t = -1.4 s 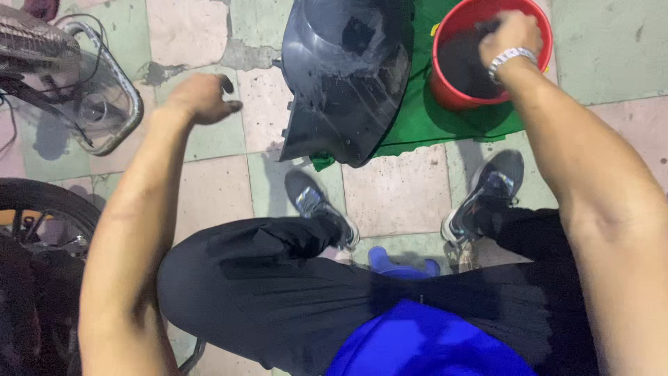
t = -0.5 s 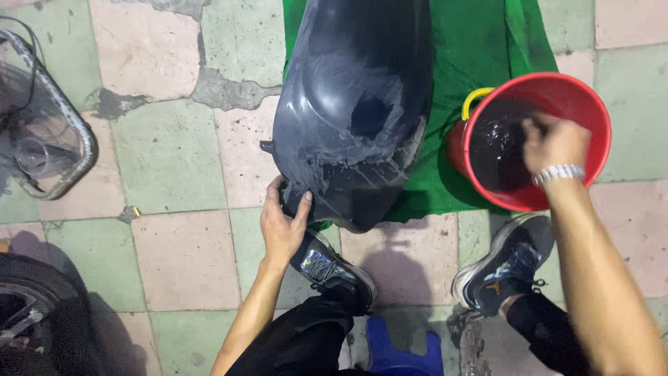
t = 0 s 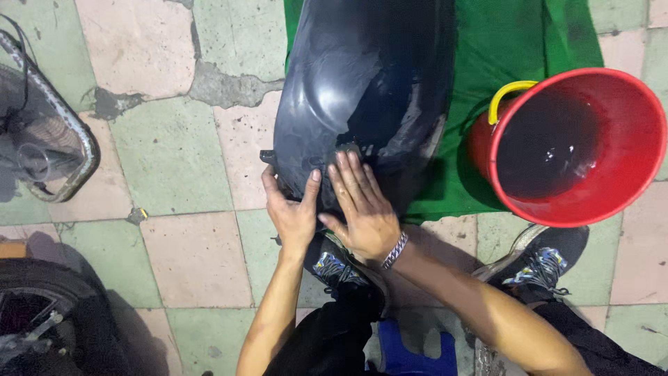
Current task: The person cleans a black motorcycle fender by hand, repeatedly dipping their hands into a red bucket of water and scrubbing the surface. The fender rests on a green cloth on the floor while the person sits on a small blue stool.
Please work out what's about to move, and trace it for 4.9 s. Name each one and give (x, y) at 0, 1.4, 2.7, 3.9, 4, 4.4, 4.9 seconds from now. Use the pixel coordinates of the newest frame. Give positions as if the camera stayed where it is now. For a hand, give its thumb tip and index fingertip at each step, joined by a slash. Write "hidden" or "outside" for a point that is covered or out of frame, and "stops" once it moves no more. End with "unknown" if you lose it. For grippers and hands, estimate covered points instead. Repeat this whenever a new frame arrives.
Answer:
black motorcycle fender: (367, 89) (388, 88) (382, 88) (386, 87) (386, 88) (387, 83) (388, 89)
small gray sanding pad: (349, 153) hidden (310, 102) (315, 48) (317, 60) (321, 86) (335, 36)
left hand: (317, 173)/(278, 161) (322, 180)/(299, 179) (292, 180)/(295, 185) (319, 178)/(297, 170) (320, 180)/(297, 172) (318, 186)/(282, 170) (319, 182)/(297, 171)
right hand: (320, 215)/(329, 168) (301, 97)/(329, 35) (271, 180)/(292, 110) (285, 123)/(297, 57) (289, 140)/(302, 70) (274, 167)/(307, 93) (300, 102)/(324, 42)

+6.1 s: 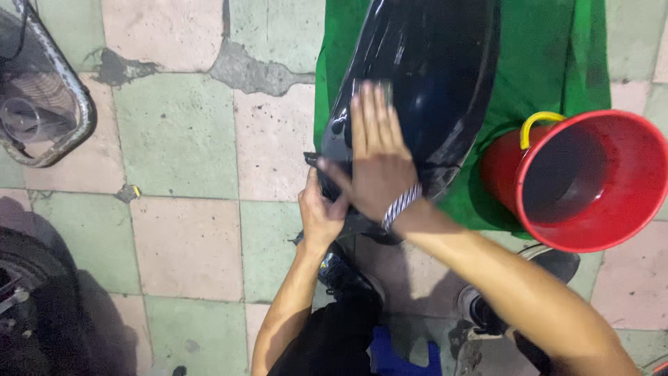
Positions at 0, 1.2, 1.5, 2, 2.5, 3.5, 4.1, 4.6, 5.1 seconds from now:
small gray sanding pad: (373, 93) (374, 32) (364, 50) (349, 79) (402, 85) (494, 98) (479, 131) (495, 103) (474, 140)
left hand: (348, 189)/(329, 182) (358, 183)/(330, 177) (359, 182)/(330, 174) (350, 185)/(326, 163) (358, 182)/(334, 169) (357, 182)/(335, 167) (353, 180)/(331, 163) stops
right hand: (318, 159)/(357, 95) (319, 98)/(355, 34) (326, 52)/(372, 9) (294, 138)/(326, 82) (424, 60)/(462, 29) (450, 117)/(487, 95) (425, 153)/(465, 126) (441, 123)/(482, 97) (420, 167)/(462, 137)

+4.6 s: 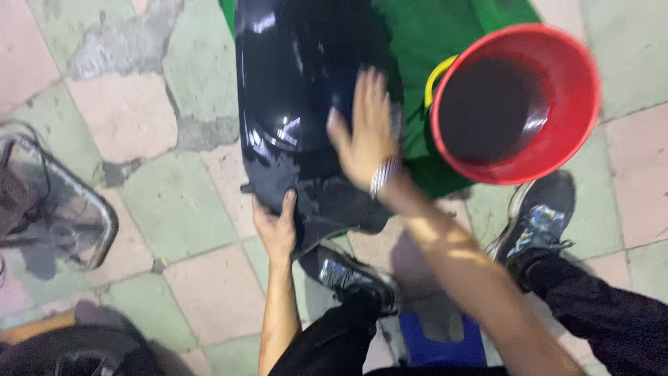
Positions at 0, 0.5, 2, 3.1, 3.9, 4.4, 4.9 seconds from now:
black motorcycle fender: (316, 96) (314, 95) (312, 101) (308, 104) (303, 105) stops
small gray sanding pad: (373, 77) (372, 116) (356, 118) (333, 128) (292, 125) (259, 103) (259, 107)
right hand: (333, 115)/(362, 76) (335, 158)/(361, 117) (314, 167)/(345, 121) (298, 186)/(324, 134) (273, 190)/(279, 135) (255, 168)/(252, 112) (268, 174)/(249, 122)

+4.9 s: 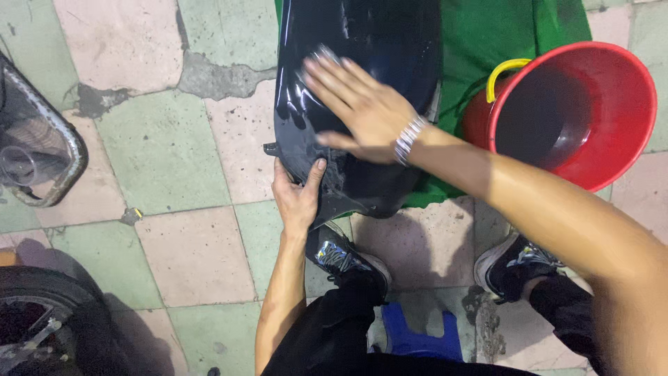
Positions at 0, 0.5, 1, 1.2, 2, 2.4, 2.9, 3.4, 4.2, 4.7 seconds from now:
black motorcycle fender: (360, 75) (361, 74) (362, 66) (360, 66) (357, 68) (357, 62) (353, 49) (352, 66) (345, 66) (345, 59)
small gray sanding pad: (323, 61) (316, 32) (328, 46) (359, 42) (383, 80) (319, 96) (311, 134) (286, 133) hidden hidden
left hand: (321, 161)/(297, 147) (319, 162)/(295, 148) (320, 162)/(300, 147) (319, 162)/(299, 150) (326, 162)/(301, 150) (336, 176)/(302, 167) (335, 182)/(302, 164) (314, 182)/(302, 166) (340, 181)/(307, 175) (339, 182)/(303, 170)
right hand: (315, 140)/(304, 76) (266, 110)/(299, 36) (292, 127)/(321, 50) (319, 98)/(355, 35) (338, 145)/(370, 85) (311, 170)/(301, 113) (306, 205)/(293, 153) (285, 193)/(274, 145) (272, 164)/(265, 121) (289, 157)/(261, 119)

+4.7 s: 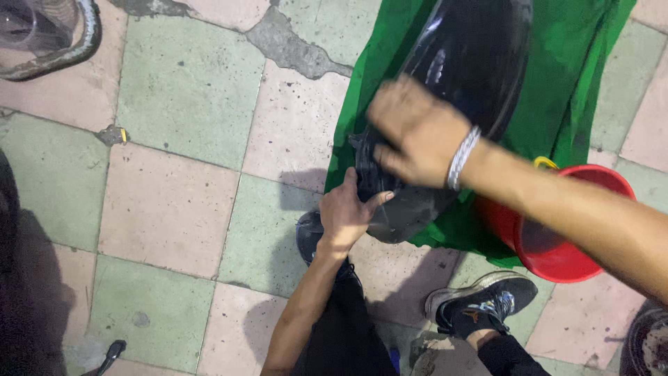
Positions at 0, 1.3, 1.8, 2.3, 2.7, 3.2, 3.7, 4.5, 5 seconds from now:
black motorcycle fender: (451, 96) (452, 94) (455, 90) (456, 82) (455, 86) (452, 85) (455, 88) (451, 88) (458, 102)
right hand: (377, 155)/(369, 109) (389, 151)/(373, 114) (396, 136)/(379, 103) (383, 160)/(373, 126) (382, 148)/(381, 99) (376, 166)/(368, 122) (371, 182)/(362, 136) (369, 170)/(385, 107) (368, 143)/(408, 89)

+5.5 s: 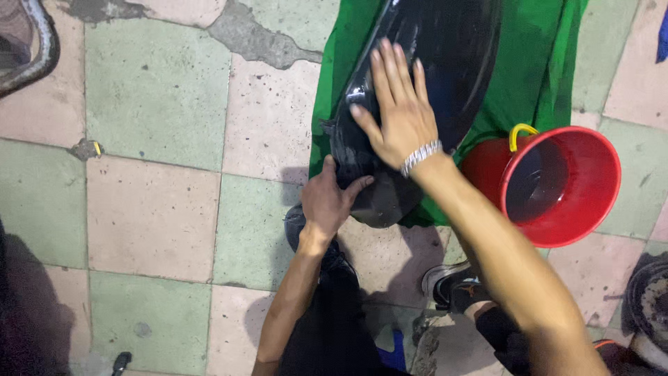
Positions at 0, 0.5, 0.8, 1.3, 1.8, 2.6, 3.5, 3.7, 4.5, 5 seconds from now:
small gray sanding pad: hidden hidden (381, 111) (382, 130) (360, 100) (350, 125) (361, 85) (371, 160) (364, 139) (393, 157)
left hand: (371, 178)/(331, 159) (371, 176)/(329, 158) (358, 183)/(330, 159) (360, 197)/(331, 182) (358, 199)/(335, 184) (347, 195)/(335, 193) (357, 199)/(333, 192) (352, 203)/(333, 190) (343, 196)/(333, 198) (361, 197)/(336, 193)
right hand: (350, 110)/(373, 53) (343, 107)/(363, 46) (346, 170)/(366, 116) (347, 182)/(366, 134) (323, 145)/(338, 99) (326, 185)/(328, 134) (316, 145)/(334, 91) (343, 207)/(351, 169) (336, 192)/(343, 144) (359, 198)/(374, 158)

